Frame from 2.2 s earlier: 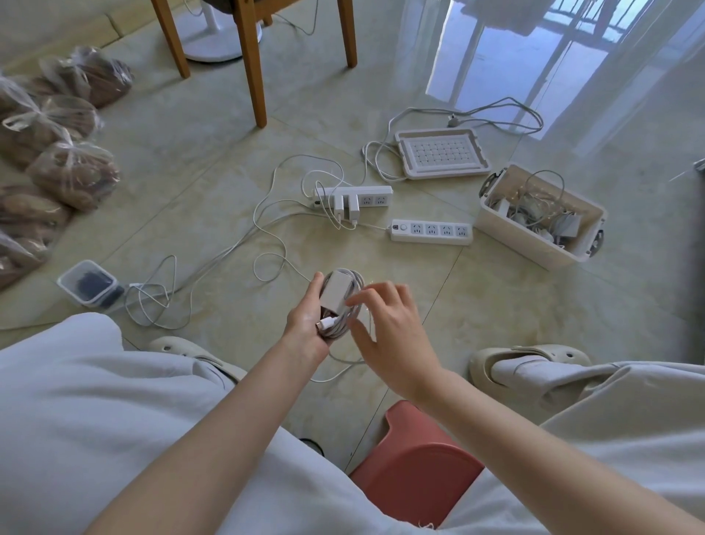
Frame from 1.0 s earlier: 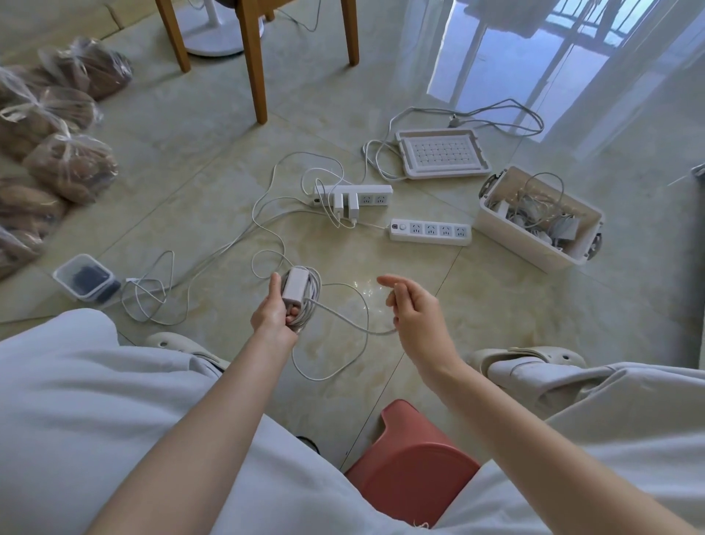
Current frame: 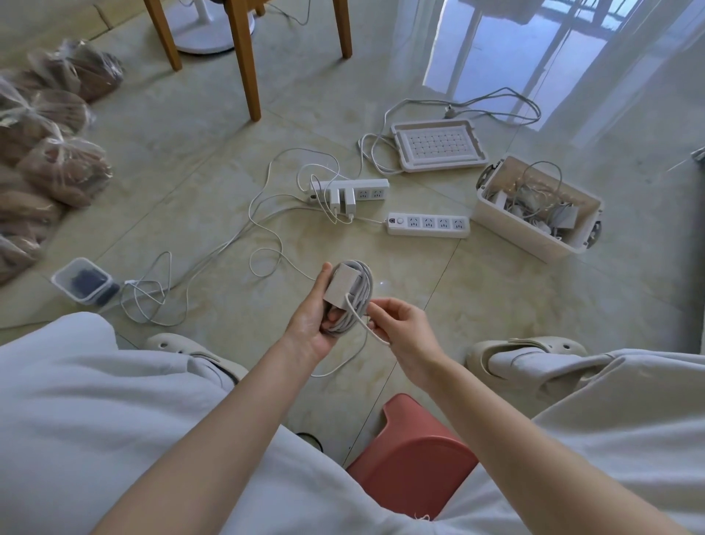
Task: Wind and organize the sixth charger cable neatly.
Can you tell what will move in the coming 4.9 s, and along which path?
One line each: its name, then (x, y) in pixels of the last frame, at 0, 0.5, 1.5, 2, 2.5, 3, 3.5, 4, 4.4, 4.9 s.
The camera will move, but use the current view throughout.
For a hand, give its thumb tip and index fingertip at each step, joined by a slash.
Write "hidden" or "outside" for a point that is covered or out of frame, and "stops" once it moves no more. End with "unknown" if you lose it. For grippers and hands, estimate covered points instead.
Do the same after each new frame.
small white charger with coiled cable: (345, 289) (345, 294) (353, 302) (353, 303) (349, 306) (315, 299) (325, 299) (362, 295) (366, 289) (361, 288)
left hand: (330, 265)/(343, 296) (334, 266)/(354, 287) (341, 275)/(352, 292) (340, 276)/(351, 289) (339, 276)/(347, 295) (306, 280)/(310, 298) (310, 276)/(321, 293) (358, 272)/(364, 279) (363, 276)/(372, 279) (351, 267)/(377, 279)
right hand: (366, 306)/(359, 305) (364, 314)/(368, 306) (371, 319)/(366, 310) (367, 323)/(367, 311) (365, 295)/(360, 292) (339, 285)/(330, 282) (406, 312)/(381, 316) (401, 315)/(388, 313) (388, 310)/(382, 309) (381, 296)/(385, 284)

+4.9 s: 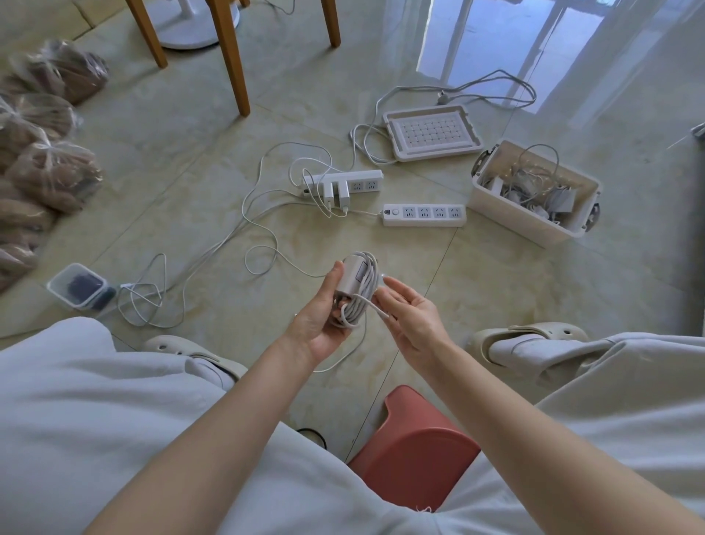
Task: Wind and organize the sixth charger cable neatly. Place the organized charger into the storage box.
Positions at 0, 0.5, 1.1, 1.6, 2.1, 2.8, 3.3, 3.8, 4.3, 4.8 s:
small white charger with coiled cable: (355, 282) (352, 282) (359, 289) (366, 289) (366, 290) (366, 283) (411, 250) (437, 203) (457, 123) (499, 163)
left hand: (344, 262)/(370, 273) (338, 263)/(366, 276) (350, 270)/(363, 279) (355, 269)/(366, 276) (358, 271)/(371, 280) (371, 270)/(369, 275) (417, 236)/(416, 237) (454, 193)/(449, 190) (430, 116)/(461, 121) (478, 159)/(482, 150)
right hand: (375, 290)/(379, 277) (368, 296)/(384, 285) (369, 322)/(367, 304) (374, 324)/(368, 306) (383, 299)/(380, 279) (381, 276)/(383, 272) (435, 218)/(439, 219) (464, 169)/(454, 184) (446, 108)/(465, 127) (484, 155)/(502, 163)

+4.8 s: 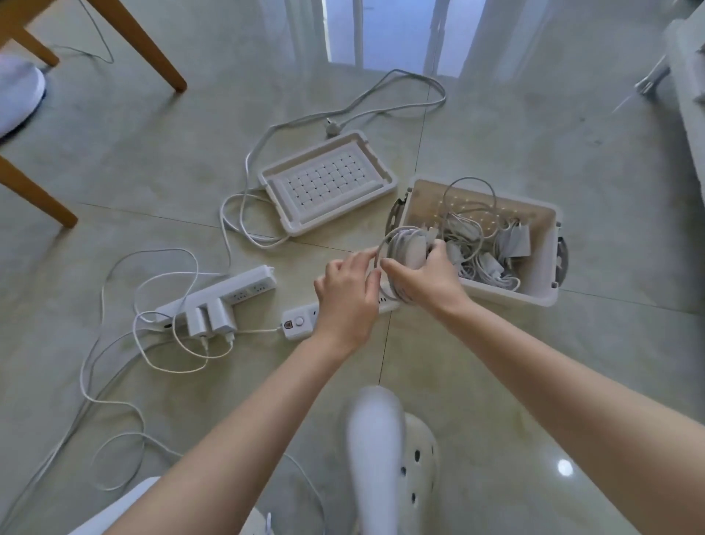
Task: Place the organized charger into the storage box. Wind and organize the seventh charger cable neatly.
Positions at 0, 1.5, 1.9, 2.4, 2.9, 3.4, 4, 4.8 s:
small white charger with coiled cable: (408, 256) (456, 218) (443, 239) (443, 240) (448, 244) stops
large white charger with long cable: (220, 317) (220, 317) (220, 317) (220, 317) (220, 317) (220, 317) (230, 323) (248, 329)
left hand: (373, 266)/(377, 244) (379, 278)/(406, 273) (379, 283)/(404, 274) (384, 281)/(407, 270) (375, 286)/(393, 271) (209, 350)/(203, 321) (224, 334)/(207, 304) (238, 339)/(223, 297)
right hand: (380, 255)/(414, 248) (448, 226)/(464, 202) (440, 243)/(451, 222) (441, 247)/(459, 219) (416, 252)/(414, 235) (303, 330)/(292, 299) (211, 314)/(233, 321) (224, 309)/(238, 334)

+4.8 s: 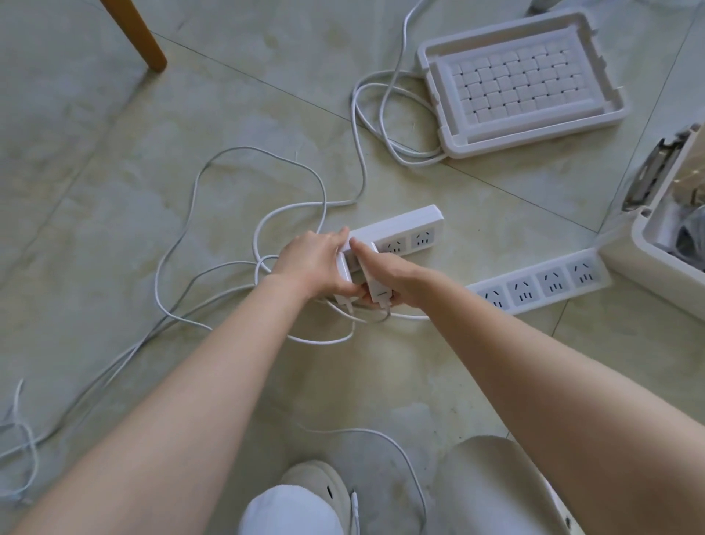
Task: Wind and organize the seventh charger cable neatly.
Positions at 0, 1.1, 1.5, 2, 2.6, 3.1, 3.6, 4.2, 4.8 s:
large white charger with long cable: (372, 272) (450, 252) (429, 155) hidden hidden hidden hidden hidden hidden
left hand: (363, 284)/(348, 220) (476, 223)/(437, 247) (439, 85)/(427, 200) unknown
right hand: (350, 237)/(352, 273) (397, 173)/(390, 231) (473, 143)/(372, 287) unknown

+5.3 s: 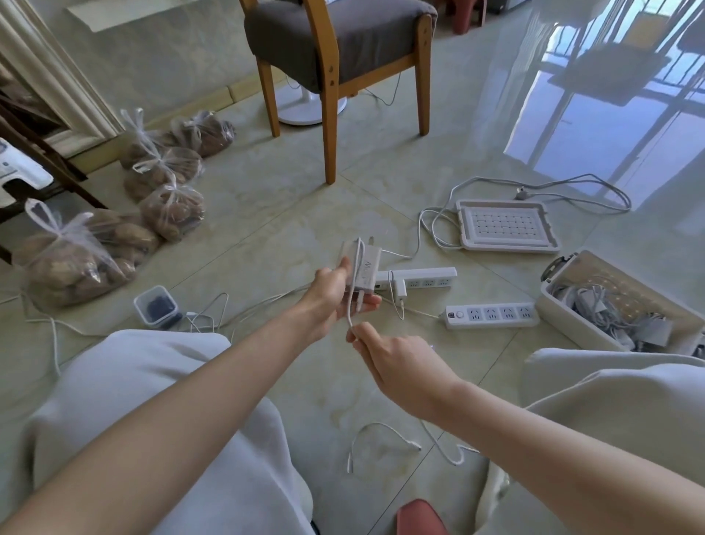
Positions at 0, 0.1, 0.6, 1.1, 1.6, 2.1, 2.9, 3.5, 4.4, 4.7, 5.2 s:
large white charger with long cable: (363, 267) (368, 259) (386, 290) (346, 289) (350, 260) (351, 245) (349, 288) (369, 255) (367, 320) (350, 294) (376, 270)
left hand: (345, 260)/(364, 279) (350, 264)/(378, 270) (370, 264)/(381, 291) (344, 279)/(327, 276) (346, 254)/(331, 259) (340, 257)/(365, 250) (347, 284)/(331, 277) (348, 255)/(375, 268) (368, 305)/(353, 313) (347, 285)/(331, 283) (366, 255)/(356, 267)
right hand: (355, 340)/(355, 339) (355, 349)/(347, 334) (394, 325)/(393, 335) (414, 293)/(413, 310) (374, 315)/(354, 309) (398, 345)/(378, 342) (410, 288)/(426, 308) (354, 356)/(345, 349) (408, 308)/(425, 322) (405, 316)/(417, 329) (373, 347)/(358, 328)

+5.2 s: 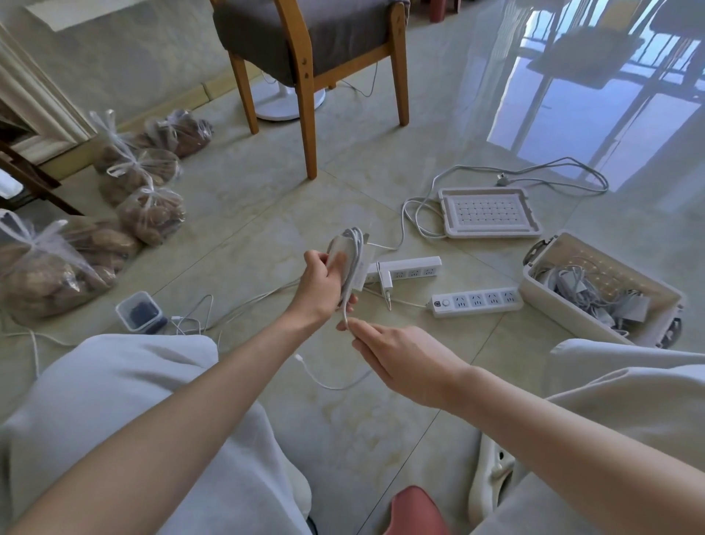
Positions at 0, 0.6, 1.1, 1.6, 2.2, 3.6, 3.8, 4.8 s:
large white charger with long cable: (352, 263) (357, 270) (340, 310) (338, 260) (347, 251) (355, 268) (361, 282) (360, 290)
left hand: (342, 248)/(333, 261) (343, 266)/(355, 276) (343, 300)/(325, 303) (318, 243)/(328, 267) (335, 225)/(360, 254) (357, 240)/(373, 276) (363, 255)/(378, 294) (370, 258)/(372, 261)
right hand: (352, 339)/(336, 322) (381, 326)/(376, 335) (396, 292)/(406, 306) (359, 337)/(338, 324) (388, 307)/(377, 315) (401, 326)/(381, 312) (409, 270)/(393, 279) (406, 263)/(402, 271)

